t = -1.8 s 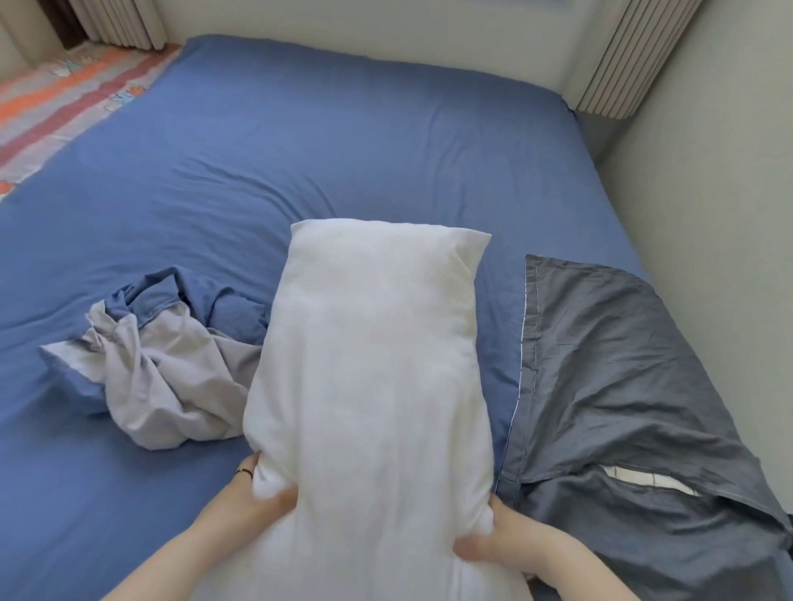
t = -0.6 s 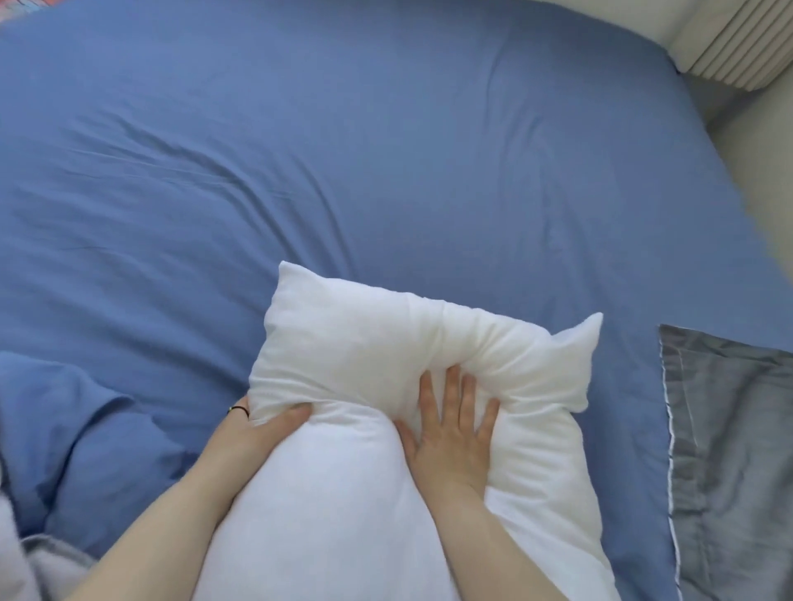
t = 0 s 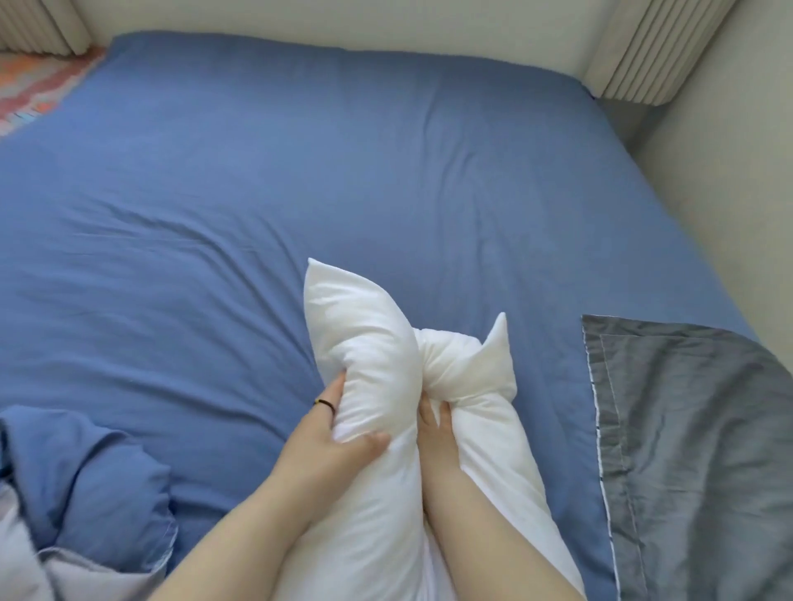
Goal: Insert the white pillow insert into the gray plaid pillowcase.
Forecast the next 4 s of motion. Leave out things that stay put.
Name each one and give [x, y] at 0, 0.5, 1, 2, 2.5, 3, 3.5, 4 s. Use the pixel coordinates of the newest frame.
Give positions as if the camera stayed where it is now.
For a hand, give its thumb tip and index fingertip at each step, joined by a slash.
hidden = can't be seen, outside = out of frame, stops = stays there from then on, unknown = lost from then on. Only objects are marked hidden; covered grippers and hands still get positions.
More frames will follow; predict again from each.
white pillow insert: [403, 477] [500, 496] [476, 468] [501, 548] hidden hidden hidden hidden
left hand: [389, 433]/[361, 357] [479, 429]/[470, 373] [541, 455]/[527, 411] [373, 432]/[319, 341] unknown
right hand: [389, 421]/[399, 379] [565, 391]/[563, 369] [516, 388]/[551, 380] [576, 415]/[586, 405] unknown

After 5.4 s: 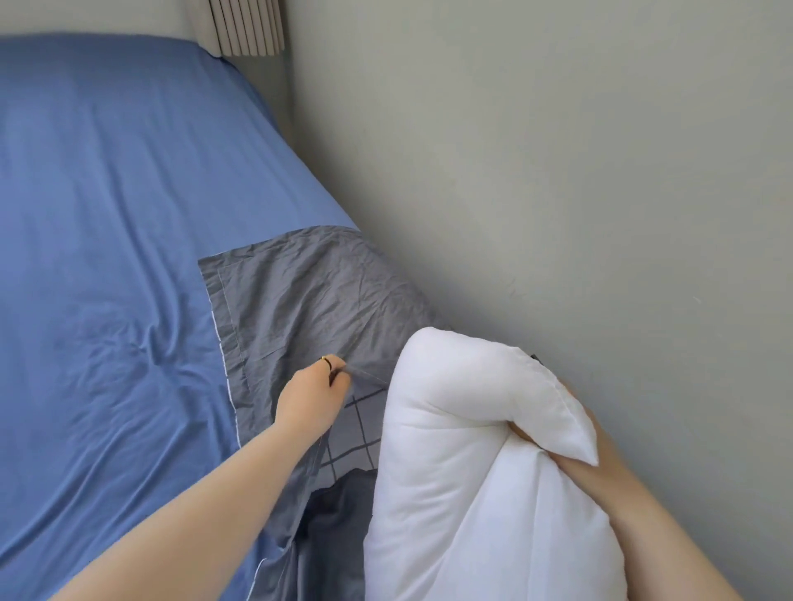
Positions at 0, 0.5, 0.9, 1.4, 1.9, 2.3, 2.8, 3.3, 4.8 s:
white pillow insert: [483, 496] [396, 546] [406, 561] [421, 581] [424, 492] [313, 523] [294, 492] [321, 494] hidden
gray plaid pillowcase: [310, 353] [300, 358] [280, 506] hidden [117, 522] [98, 333] [135, 279] [160, 307] [234, 233]
left hand: [340, 368]/[346, 368] [294, 314]/[306, 339] [296, 309]/[248, 365] [246, 397]/[237, 397] [191, 425]/[231, 425] [158, 419]/[157, 392] [204, 290]/[219, 307] [219, 387]/[217, 377] [196, 224]/[160, 223]
right hand: [511, 402]/[522, 376] [416, 443]/[405, 438] unknown

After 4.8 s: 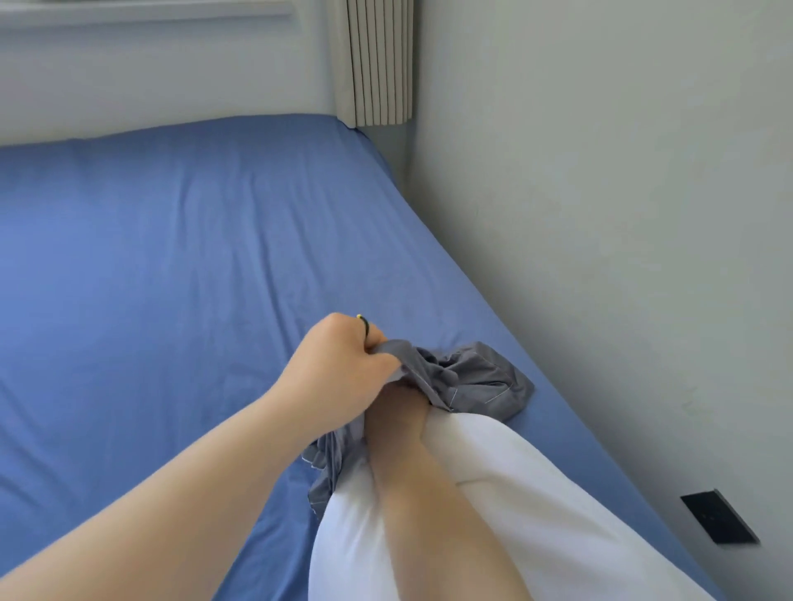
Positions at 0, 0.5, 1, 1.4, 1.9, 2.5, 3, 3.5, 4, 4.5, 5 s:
white pillow insert: hidden [469, 567] [472, 571] [524, 584] [496, 596] [542, 574] outside [373, 598] outside outside outside
gray plaid pillowcase: [434, 378] [393, 403] [398, 414] [404, 414] [396, 411] [390, 389] [162, 569] [163, 531] [179, 548] [101, 553] [106, 545]
left hand: [382, 352]/[356, 363] [402, 429]/[370, 461] [303, 513]/[307, 489] [328, 495]/[342, 525] [299, 536]/[315, 536] [368, 520]/[348, 583] outside [282, 495]/[269, 437] [241, 462]/[255, 479] [215, 474]/[208, 507] [275, 456]/[245, 491]

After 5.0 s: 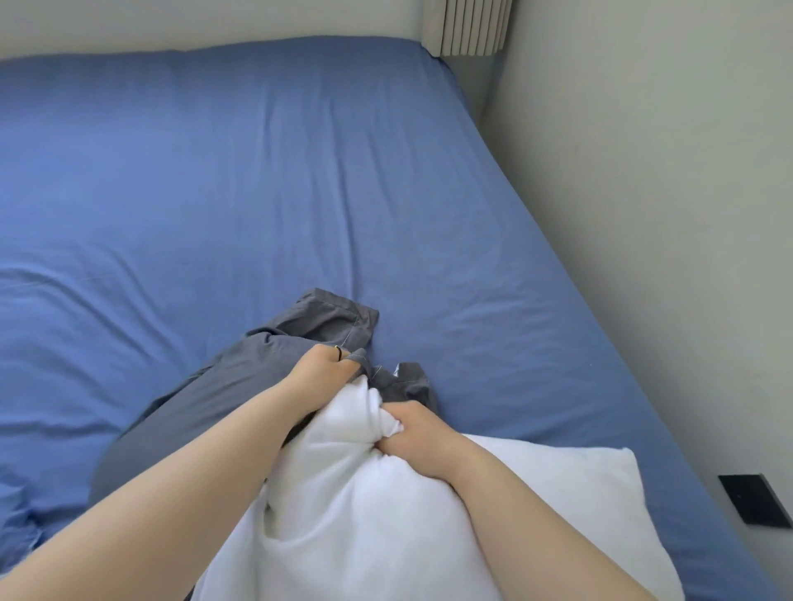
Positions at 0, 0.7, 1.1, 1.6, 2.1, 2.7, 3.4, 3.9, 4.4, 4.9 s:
white pillow insert: [409, 508] [395, 525] [401, 519] [390, 514] [361, 475] [398, 472] [387, 465] [439, 461] outside outside
gray plaid pillowcase: [235, 390] [245, 384] [242, 404] [238, 385] [293, 331] [350, 334] [331, 341] [318, 301] [301, 344] outside
left hand: [359, 353]/[339, 373] [397, 346]/[367, 376] [376, 398]/[391, 397] [338, 421]/[294, 352] [238, 336]/[258, 324] [302, 360]/[306, 336] [251, 412]/[247, 435] [357, 416]/[299, 435] [257, 539]/outside outside
right hand: [383, 435]/[380, 443] [334, 421]/[319, 408] [370, 407]/[367, 373] [376, 385]/[390, 400] [374, 381]/[395, 409] [487, 420]/[500, 446] [259, 505]/[277, 408] [390, 380]/[397, 378] [422, 459]/[469, 572] outside

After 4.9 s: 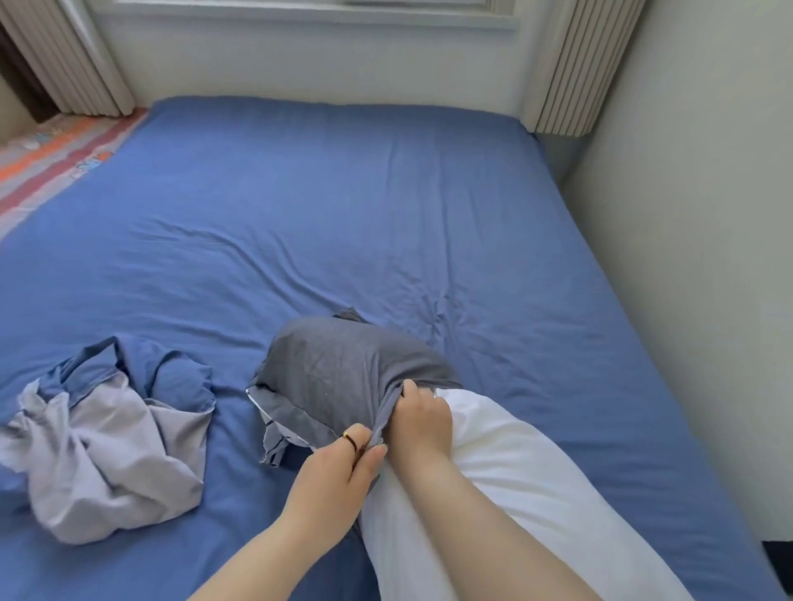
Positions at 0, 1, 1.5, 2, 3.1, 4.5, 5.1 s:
white pillow insert: [477, 483] [448, 477] [448, 421] [425, 418] [437, 415] [443, 410] [450, 414]
gray plaid pillowcase: [341, 372] [344, 342] [362, 299] [317, 279] [288, 363] [329, 324] [380, 300]
left hand: [379, 435]/[361, 465] [356, 371]/[348, 382] [383, 359]/[393, 344] [355, 334]/[370, 315] [401, 320]/[396, 306] [431, 322]/[436, 321] [490, 329]/[480, 333]
right hand: [385, 474]/[399, 444] [400, 406]/[402, 397] [462, 329]/[449, 334] [346, 343]/[348, 349] [454, 323]/[463, 313] [439, 346]/[441, 345] [420, 356]/[415, 353]

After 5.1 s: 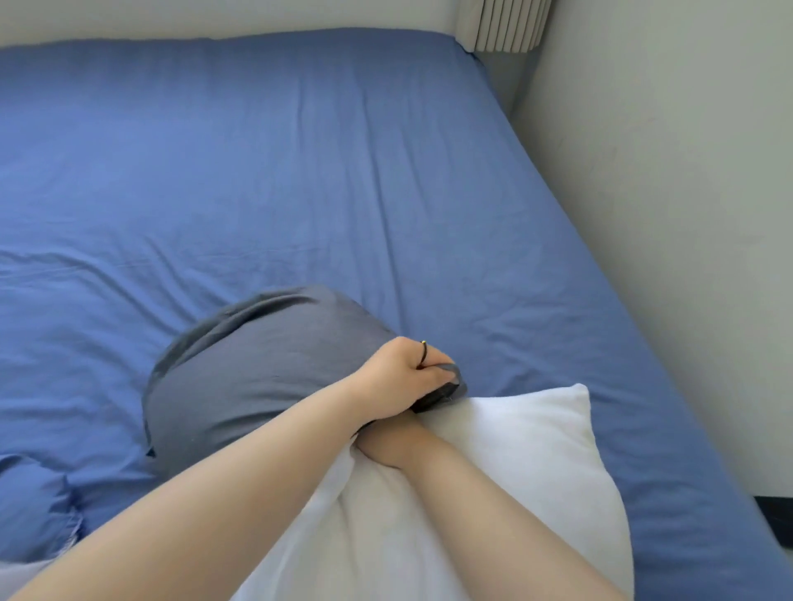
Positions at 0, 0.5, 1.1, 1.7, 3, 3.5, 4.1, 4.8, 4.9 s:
white pillow insert: [409, 496] [405, 505] [435, 497] [473, 473] [472, 473] [450, 470] [468, 472] [439, 469] [434, 467]
gray plaid pillowcase: [273, 366] [263, 379] [323, 357] [349, 344] [334, 351] [346, 342] [344, 334] [360, 322] [361, 318]
left hand: [447, 376]/[432, 392] [347, 460]/[329, 422] [309, 446]/[314, 430] [364, 390]/[368, 406] [315, 498]/[283, 529] [365, 453]/[335, 418] [440, 386]/[447, 358] [512, 338]/[492, 349] [525, 338]/[513, 344]
right hand: [355, 420]/[352, 406] [431, 364]/[432, 353] [520, 365]/[501, 359] [360, 428]/[367, 386] [359, 428]/[368, 392] [516, 401]/[525, 410] [545, 399]/[552, 412] [422, 395]/[415, 388] [415, 400]/[415, 395]

